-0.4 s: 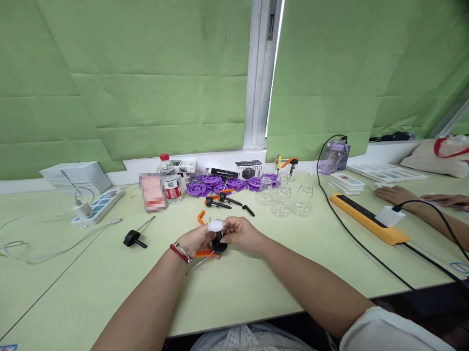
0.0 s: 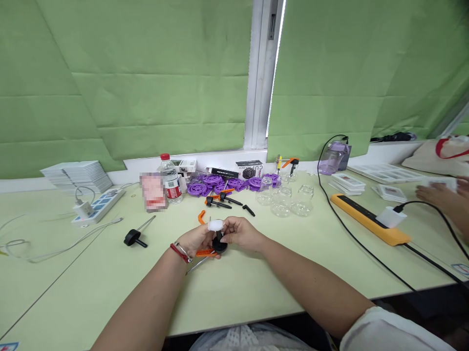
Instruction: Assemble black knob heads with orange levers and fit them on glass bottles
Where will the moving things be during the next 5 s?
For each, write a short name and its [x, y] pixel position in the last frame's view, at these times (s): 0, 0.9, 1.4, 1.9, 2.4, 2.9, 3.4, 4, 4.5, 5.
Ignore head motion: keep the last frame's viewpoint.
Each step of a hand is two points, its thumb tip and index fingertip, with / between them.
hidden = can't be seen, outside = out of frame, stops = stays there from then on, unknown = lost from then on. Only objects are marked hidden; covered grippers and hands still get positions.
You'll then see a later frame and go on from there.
black pump head with orange lever and spout: [218, 245] [219, 245] [218, 245] [218, 244] [221, 244] [222, 246] [222, 245] [220, 223] [218, 200] [234, 189]
left hand: [223, 224]/[228, 234] [223, 223]/[227, 235] [222, 223]/[227, 235] [222, 222]/[226, 237] [220, 216]/[226, 236] [218, 214]/[229, 235] [219, 215]/[231, 235] [201, 210]/[226, 210] [231, 238]/[216, 200] [150, 215]/[137, 212]
right hand: [220, 243]/[224, 232] [220, 242]/[224, 232] [219, 242]/[222, 232] [218, 241]/[221, 233] [220, 239]/[222, 233] [220, 238]/[223, 234] [220, 238]/[222, 234] [228, 218]/[227, 226] [221, 219]/[227, 225] [244, 198]/[244, 199]

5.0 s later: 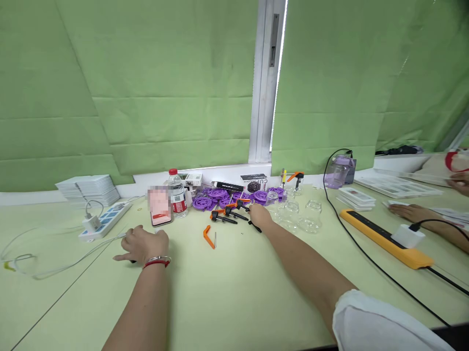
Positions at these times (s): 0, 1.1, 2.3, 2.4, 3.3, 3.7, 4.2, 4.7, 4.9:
black knob head with metal tube: [134, 258] [179, 242] [215, 236] [217, 237] [230, 243] [230, 246] [231, 253] [200, 229] [200, 229]
orange lever: [207, 236] [207, 236] [259, 228] [258, 230] [250, 239] [248, 245] [247, 251] [209, 220] [207, 222]
left hand: [157, 230]/[145, 226] [184, 240]/[180, 237] [220, 240]/[220, 234] [223, 240]/[222, 234] [242, 250]/[237, 236] [243, 255]/[238, 241] [233, 237]/[240, 241] [194, 218]/[200, 219] [194, 219]/[202, 218]
right hand: [251, 213]/[251, 214] [215, 233]/[217, 234] [260, 236]/[261, 244] [258, 238]/[259, 246] [255, 246]/[254, 255] [254, 252]/[253, 259] [248, 255]/[252, 264] [241, 253]/[233, 251] [223, 246]/[212, 240]

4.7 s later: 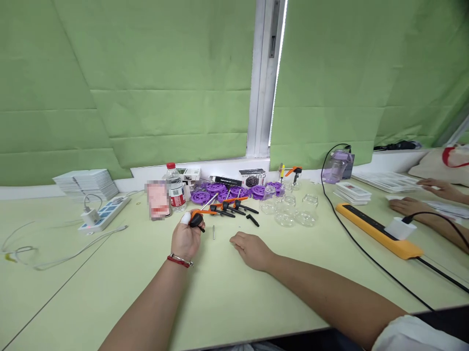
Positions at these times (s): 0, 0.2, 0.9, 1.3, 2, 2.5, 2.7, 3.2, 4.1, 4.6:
black knob head with metal tube: [196, 220] [197, 221] [211, 232] [225, 238] [218, 235] [227, 248] [219, 241] [208, 230] [205, 227] [204, 228]
orange lever: [204, 212] [204, 213] [214, 223] [226, 231] [215, 230] [222, 230] [224, 229] [212, 219] stops
black bent spout: [253, 219] [253, 219] [253, 219] [253, 219] [253, 219] [253, 219] [253, 219] [252, 214] [227, 231] [223, 233]
small metal pin: [213, 232] [212, 232] [217, 226] [224, 222] [223, 222] [221, 222] [221, 221] [208, 213] stops
left hand: [191, 211]/[197, 212] [191, 212]/[199, 211] [211, 220]/[218, 218] [224, 225]/[229, 228] [215, 220]/[223, 222] [232, 244]/[233, 228] [227, 234]/[228, 230] [214, 223]/[212, 223] [218, 233]/[211, 220] [218, 234]/[210, 221]
right hand: [238, 245]/[230, 243] [219, 238]/[209, 232] [218, 230]/[214, 228] [223, 218]/[225, 213] [218, 242]/[212, 234] [220, 247]/[213, 246] [226, 232]/[221, 220] [254, 219]/[254, 218] [230, 234]/[227, 235] [229, 236]/[225, 237]

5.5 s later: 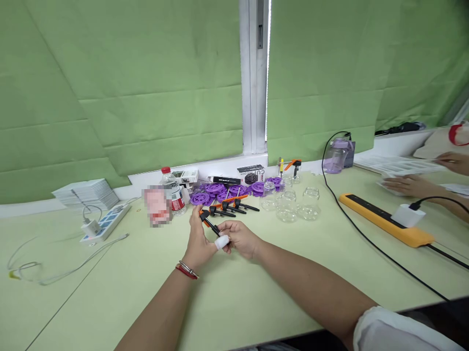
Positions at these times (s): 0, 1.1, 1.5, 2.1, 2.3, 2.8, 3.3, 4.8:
black knob head with metal tube: [204, 215] [213, 229] [220, 246] [218, 254] stops
orange lever: [205, 209] [212, 209] [206, 260] [203, 266] stops
black bent spout: [215, 229] [221, 242] [219, 244] [216, 247] stops
left hand: [226, 238]/[202, 204] [229, 249]/[213, 209] [221, 238]/[224, 227] [218, 235]/[227, 236] [218, 235]/[228, 237] [219, 238]/[226, 240] stops
right hand: [218, 235]/[218, 230] [225, 227]/[227, 229] unknown

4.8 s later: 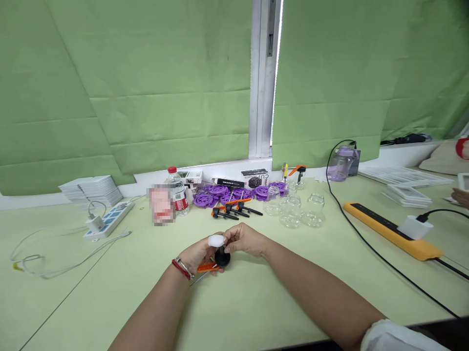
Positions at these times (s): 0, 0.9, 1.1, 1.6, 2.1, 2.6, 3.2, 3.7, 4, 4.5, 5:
black knob head with metal tube: [222, 257] [222, 253] [218, 249] [209, 239] [215, 237] [225, 229] stops
orange lever: [207, 267] [206, 263] [203, 260] [197, 252] [202, 248] [212, 236] stops
black bent spout: [221, 250] [217, 241] [211, 237] [201, 230] [211, 229] [222, 222] [223, 222] [224, 224] stops
tiny metal screw: hidden [227, 255] [227, 255] [227, 255] [225, 244] [236, 234] [236, 227] [227, 211] [227, 214] hidden hidden
left hand: [224, 242]/[230, 243] [219, 231]/[229, 239] [212, 223]/[226, 235] [201, 218]/[215, 226] [212, 218]/[221, 223] [225, 213]/[233, 219] [224, 213]/[233, 219] [226, 215]/[232, 221] [227, 216]/[231, 222] stops
right hand: [227, 255]/[224, 245] [230, 241]/[231, 239] [237, 254]/[235, 252] [227, 253]/[224, 247] [227, 250]/[224, 253] [237, 242]/[234, 238] [238, 232]/[238, 233] [228, 219]/[229, 219] [227, 223]/[228, 221] [227, 223]/[227, 221] [228, 227]/[226, 225]

